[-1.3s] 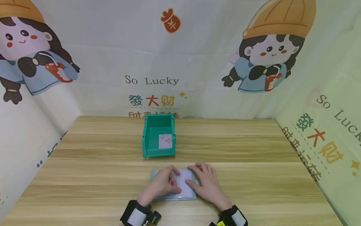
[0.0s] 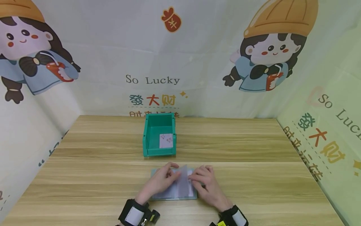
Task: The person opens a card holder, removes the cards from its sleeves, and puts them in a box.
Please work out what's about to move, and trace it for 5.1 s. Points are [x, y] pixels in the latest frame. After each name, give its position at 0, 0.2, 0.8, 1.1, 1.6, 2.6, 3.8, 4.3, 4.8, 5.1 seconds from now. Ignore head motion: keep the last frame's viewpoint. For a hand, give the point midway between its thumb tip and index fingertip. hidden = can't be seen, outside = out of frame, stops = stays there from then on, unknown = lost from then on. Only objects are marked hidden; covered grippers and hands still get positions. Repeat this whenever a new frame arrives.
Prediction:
left hand: [177, 166] [177, 164] [166, 166] [162, 167] [170, 172] [174, 170] [177, 170] [175, 168] [172, 169] [169, 169]

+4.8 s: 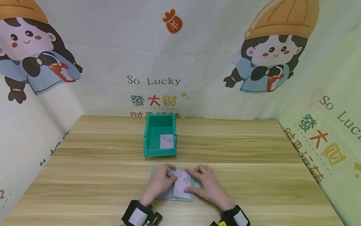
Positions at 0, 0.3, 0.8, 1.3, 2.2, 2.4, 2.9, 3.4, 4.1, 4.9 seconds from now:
pale pink patterned card: [182, 185] [179, 184] [178, 184] [172, 183] [163, 154] [162, 146] [163, 140] [166, 136] [168, 139] [167, 142]
left hand: [173, 169] [170, 169] [170, 171] [164, 169] [155, 148] [154, 143] [157, 140] [159, 136] [162, 139] [164, 145]

